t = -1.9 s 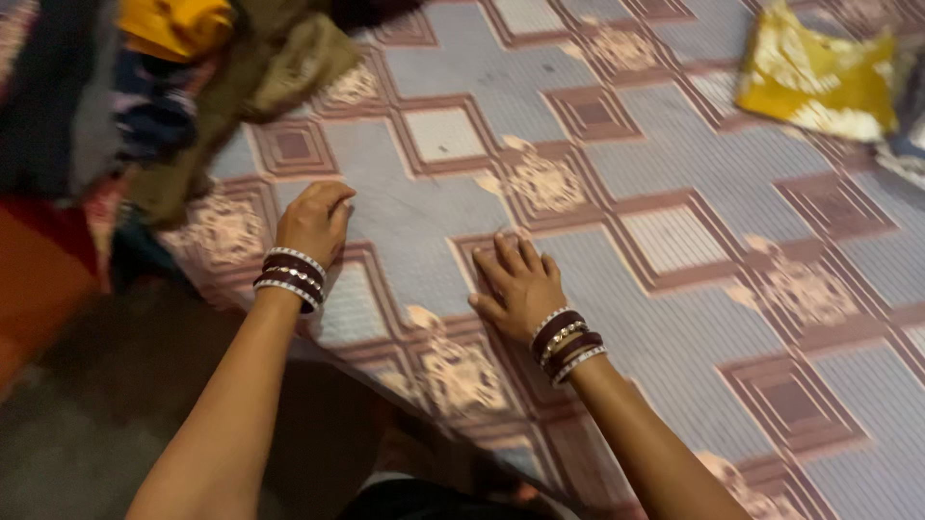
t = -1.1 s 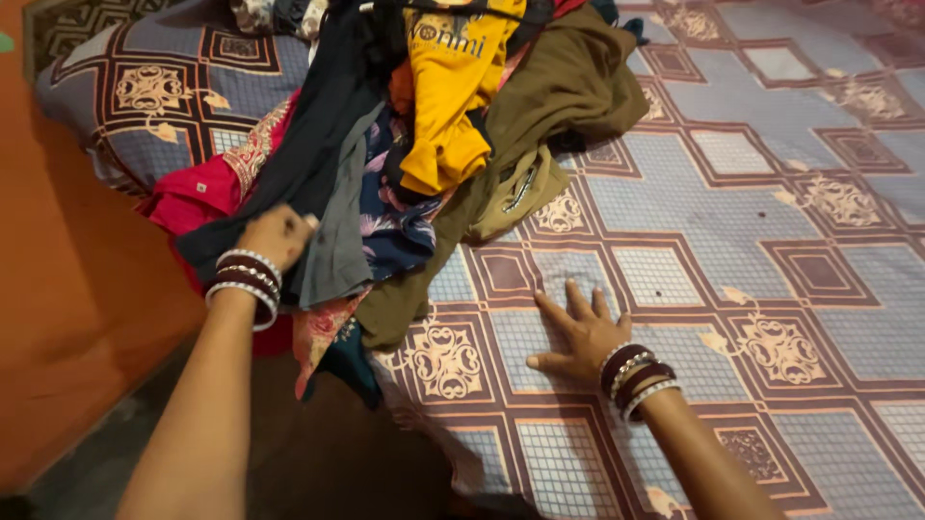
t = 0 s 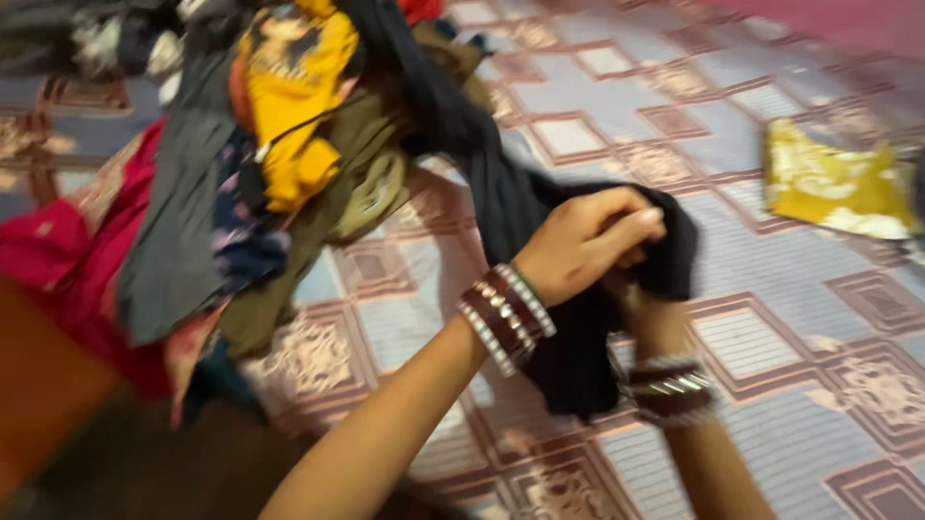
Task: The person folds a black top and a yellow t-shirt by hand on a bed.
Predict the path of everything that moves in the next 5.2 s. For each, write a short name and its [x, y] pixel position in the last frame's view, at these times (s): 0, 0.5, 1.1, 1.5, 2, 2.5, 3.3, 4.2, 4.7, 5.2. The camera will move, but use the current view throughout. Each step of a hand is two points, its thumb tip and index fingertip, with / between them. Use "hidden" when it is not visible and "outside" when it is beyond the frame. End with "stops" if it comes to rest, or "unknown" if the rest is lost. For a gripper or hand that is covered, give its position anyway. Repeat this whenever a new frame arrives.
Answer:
black sleeveless top: [513, 209] [721, 325] [724, 398] [728, 400] [701, 365] [697, 382] [776, 380] [710, 361] [738, 392] [729, 388]
black drawstring cord: [311, 118] [311, 118] [311, 118] [512, 220] [421, 118] [495, 165] [684, 275] outside outside outside
left hand: [653, 218]/[655, 233] [611, 316]/[625, 276] [599, 352]/[590, 329] [464, 213]/[457, 219] [392, 93]/[391, 100] [487, 193]/[475, 168] [672, 295]/[680, 275] [825, 433]/[843, 392] [844, 470]/[870, 438] [556, 290]/[558, 281]
right hand: [601, 260]/[628, 239] [775, 417]/[811, 387] [811, 392]/[813, 361] [564, 373]/[582, 328] [589, 360]/[609, 327] [567, 327]/[605, 307] [631, 279]/[668, 250] outside outside [694, 458]/[697, 381]

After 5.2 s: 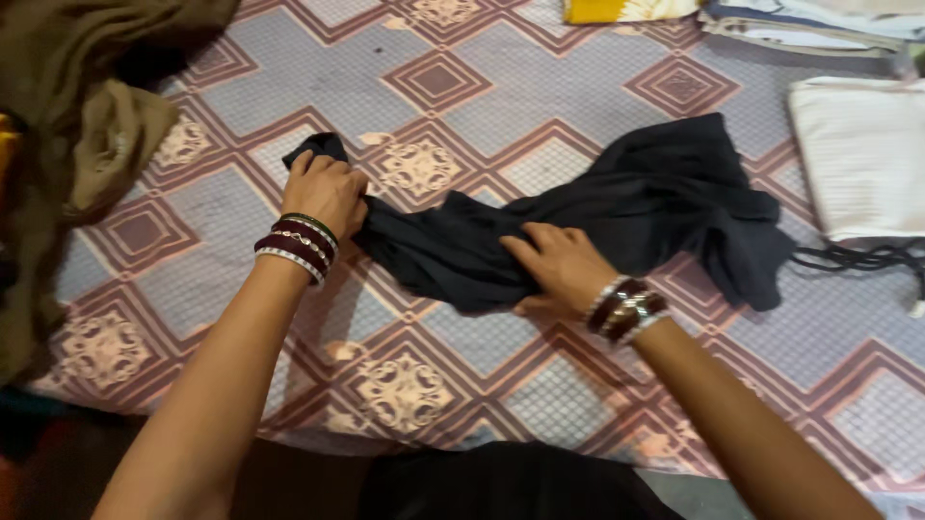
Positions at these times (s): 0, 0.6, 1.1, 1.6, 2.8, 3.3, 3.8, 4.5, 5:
black sleeveless top: [542, 231] [419, 196] [450, 155] [433, 151] [406, 164] [464, 151] [467, 179] [448, 171] [460, 166]
left hand: [360, 199]/[358, 190] [70, 79]/[91, 76] [303, 165]/[291, 132] [214, 150]/[206, 119] [332, 189]/[305, 155] [367, 148]/[327, 127] [297, 125]/[297, 109] [372, 145]/[364, 133] [338, 94]/[328, 84]
right hand: [524, 306]/[507, 237] [672, 190]/[667, 171] [396, 220]/[400, 174] [390, 218]/[397, 186] [629, 148]/[640, 156] [868, 6]/outside [688, 181]/[708, 160] [704, 195]/[715, 204] [717, 193]/[716, 172]

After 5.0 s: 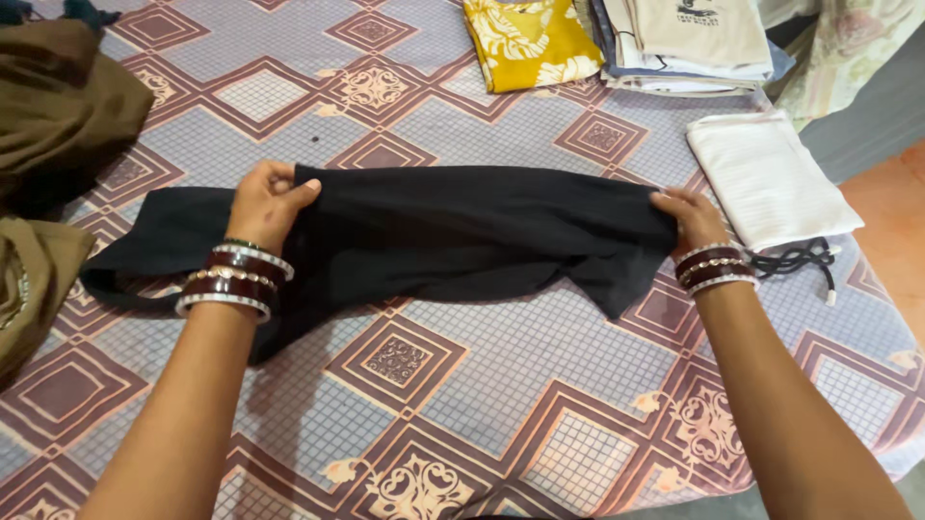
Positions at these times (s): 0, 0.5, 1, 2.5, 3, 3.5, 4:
black sleeveless top: [434, 231] [443, 72] outside [498, 258] [496, 255] [447, 241] [380, 217]
left hand: [314, 184]/[300, 176] outside outside [351, 345]/[348, 319] [172, 273]/[160, 255] [156, 264]/[179, 244] [173, 267]/[160, 250]
right hand: [662, 220]/[657, 203] outside outside [625, 273]/[619, 250] [293, 301]/[278, 279] [228, 203]/[233, 181] [160, 176]/[188, 178]

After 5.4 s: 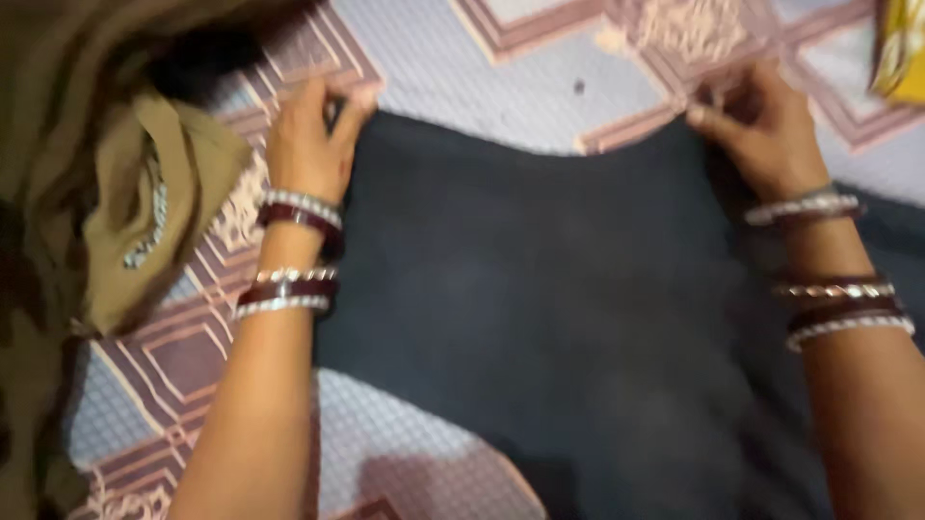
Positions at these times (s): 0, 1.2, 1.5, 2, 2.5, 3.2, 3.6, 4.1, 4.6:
black sleeveless top: [665, 361] [679, 434] [651, 392] [772, 449] outside [739, 461] [703, 424] [682, 426] [696, 428]
left hand: [370, 88]/[341, 86] [510, 453]/[515, 410] outside outside outside [473, 395]/[437, 346] [724, 433]/[742, 377] [698, 360]/[708, 308] [687, 343]/[697, 294]
right hand: [686, 114]/[709, 90] [568, 497]/[591, 442] outside outside outside outside [729, 489]/[754, 443] outside/[764, 472] outside

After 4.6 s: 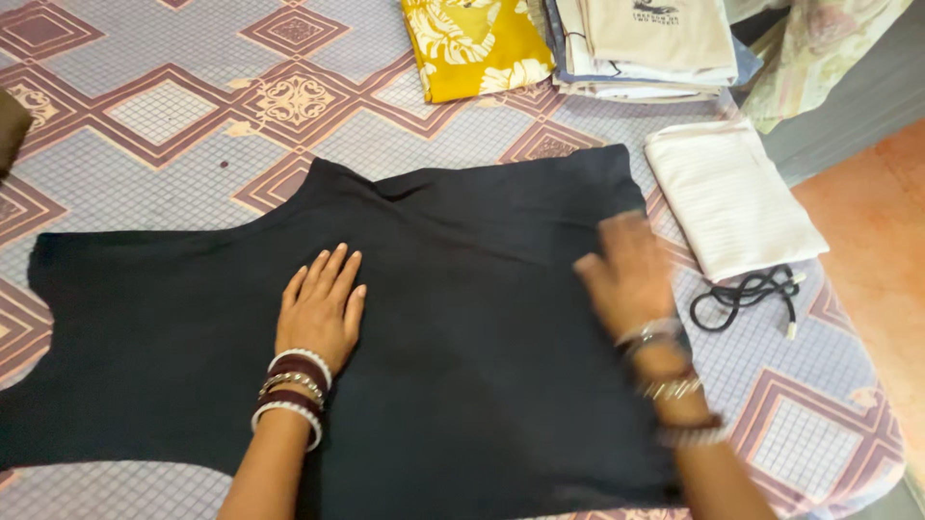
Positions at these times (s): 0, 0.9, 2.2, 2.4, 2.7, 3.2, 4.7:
black sleeveless top: [383, 347] [381, 334] [390, 335] [377, 321] [408, 330] [394, 347] [456, 346]
left hand: [361, 290]/[355, 253] [317, 176]/[294, 181] [350, 189]/[334, 150] [451, 304]/[439, 257] [247, 345]/[203, 317] [322, 444]/[290, 403] [425, 381]/[399, 348]
right hand: [581, 266]/[590, 246] [599, 161]/[617, 151] [564, 184]/[590, 146] [465, 306]/[466, 255] [605, 282]/[635, 242] [608, 384]/[632, 337] [703, 352]/[724, 310]

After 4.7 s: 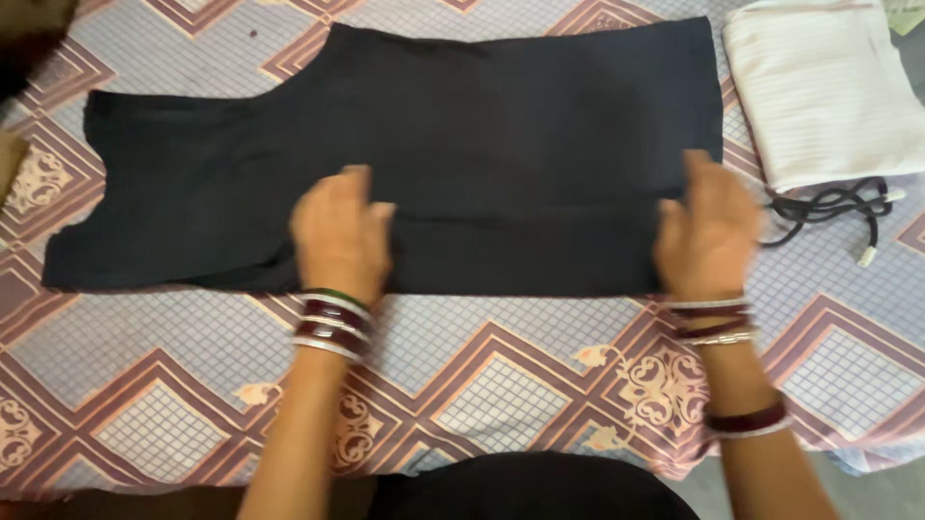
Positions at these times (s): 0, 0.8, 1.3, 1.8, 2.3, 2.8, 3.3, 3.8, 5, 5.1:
black sleeveless top: [412, 170] [394, 161] [357, 139] [359, 132] [368, 181] [372, 177] [355, 167] [353, 179] [354, 180] [349, 175]
left hand: [385, 207]/[361, 171] [445, 243]/[441, 198] [431, 193]/[421, 156] [365, 113]/[341, 70] [360, 61]/[353, 21] [322, 39]/[326, 33] [312, 159]/[318, 143] [361, 143]/[347, 98] [409, 148]/[389, 100] [410, 156]/[386, 108]
right hand: [669, 205]/[693, 153] [502, 230]/[508, 184] [533, 169]/[542, 135] [514, 100]/[535, 53] [585, 71]/[602, 26] [666, 47]/[675, 34] [667, 174]/[645, 164] [559, 138]/[581, 95] [492, 162]/[506, 117] [575, 140]/[603, 98]

